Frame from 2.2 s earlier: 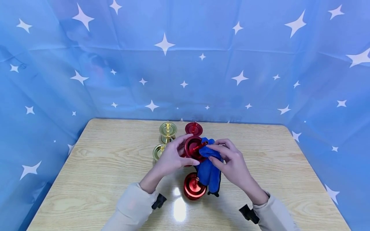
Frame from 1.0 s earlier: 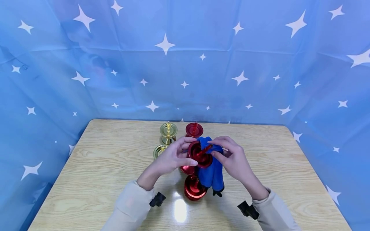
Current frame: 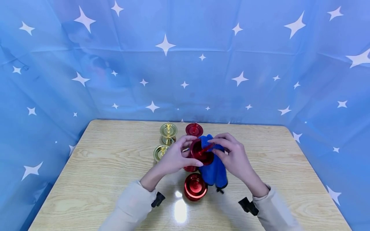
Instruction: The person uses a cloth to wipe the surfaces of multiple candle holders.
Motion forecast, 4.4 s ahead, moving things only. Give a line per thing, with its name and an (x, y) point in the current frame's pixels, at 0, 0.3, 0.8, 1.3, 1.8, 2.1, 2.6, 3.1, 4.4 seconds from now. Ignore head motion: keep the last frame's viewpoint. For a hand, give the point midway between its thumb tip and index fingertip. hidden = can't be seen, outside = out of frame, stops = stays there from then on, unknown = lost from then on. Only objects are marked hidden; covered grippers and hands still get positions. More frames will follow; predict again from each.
red candle holder: (199, 155) (198, 154) (198, 158) (194, 150) (194, 150) (194, 149) (195, 152) (199, 146) (199, 146)
left hand: (205, 149) (203, 148) (202, 151) (197, 145) (199, 143) (203, 146) (201, 144) (199, 132) (205, 147)

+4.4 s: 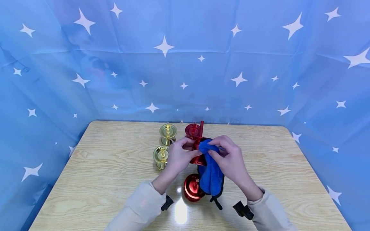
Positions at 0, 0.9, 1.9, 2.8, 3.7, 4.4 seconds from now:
red candle holder: (198, 146) (196, 146) (198, 148) (197, 147) (198, 154) (170, 173)
blue cloth: (212, 170) (211, 168) (210, 168) (211, 169) (216, 170) (225, 162)
left hand: (204, 147) (201, 145) (202, 145) (202, 145) (202, 145) (173, 170)
right hand: (214, 147) (215, 149) (218, 149) (217, 150) (218, 153) (237, 147)

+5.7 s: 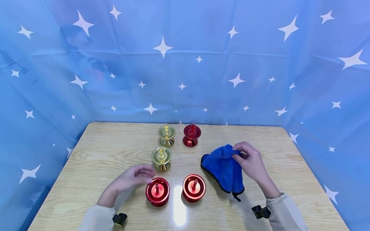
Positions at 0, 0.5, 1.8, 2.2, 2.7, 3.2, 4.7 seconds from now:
gold candle holder: (162, 158) (163, 158) (188, 147) (193, 154) (196, 155) stops
blue cloth: (223, 168) (223, 169) (216, 155) (214, 156) (214, 160) (212, 164) (208, 153)
left hand: (157, 175) (165, 157) (194, 146) (201, 151) (204, 154) (205, 154) (206, 157)
right hand: (237, 153) (236, 154) (230, 140) (215, 154) (213, 152) (214, 153) (207, 157)

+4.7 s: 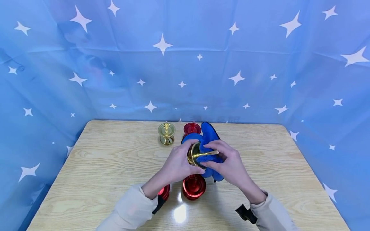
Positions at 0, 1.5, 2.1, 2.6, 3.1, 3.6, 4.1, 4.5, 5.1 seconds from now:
gold candle holder: (195, 156) (194, 156) (194, 156) (195, 154) (196, 142) (197, 149) (194, 146) (197, 147) (197, 147)
blue cloth: (209, 151) (210, 163) (208, 164) (211, 160) (209, 156) (209, 163) (206, 163) (209, 163) (209, 166)
left hand: (206, 155) (204, 154) (205, 154) (202, 150) (206, 140) (206, 146) stops
right hand: (207, 155) (207, 153) (207, 155) (219, 147) (215, 141) (214, 149) (212, 150) (216, 146) (215, 146)

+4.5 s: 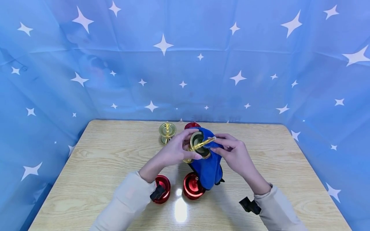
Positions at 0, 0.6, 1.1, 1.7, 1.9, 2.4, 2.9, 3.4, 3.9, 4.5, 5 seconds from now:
gold candle holder: (198, 147) (197, 147) (202, 154) (197, 148) (199, 153) (199, 148) (198, 145) (203, 158) (195, 145) (196, 150) (197, 145)
blue cloth: (209, 163) (209, 165) (217, 161) (209, 165) (213, 166) (210, 166) (209, 165) (219, 164) (208, 166) stops
left hand: (205, 144) (205, 144) (207, 148) (204, 145) (205, 148) (204, 144) (206, 142) (207, 154) (203, 144) (203, 147) (203, 141)

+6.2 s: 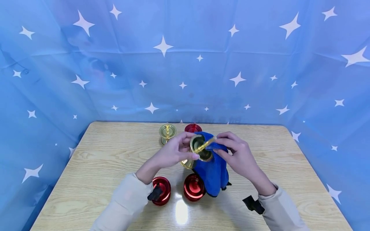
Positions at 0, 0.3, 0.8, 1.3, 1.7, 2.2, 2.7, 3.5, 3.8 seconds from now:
gold candle holder: (198, 150) (188, 137) (199, 143) (200, 144) (200, 144) (198, 145) (201, 144) (199, 142) (196, 145)
blue cloth: (213, 166) (213, 158) (210, 166) (207, 169) (204, 170) (208, 170) (200, 169) (200, 168) (203, 169)
left hand: (203, 147) (192, 127) (203, 135) (203, 142) (203, 142) (202, 145) (203, 142) stops
right hand: (219, 147) (226, 141) (219, 143) (218, 146) (216, 147) stops

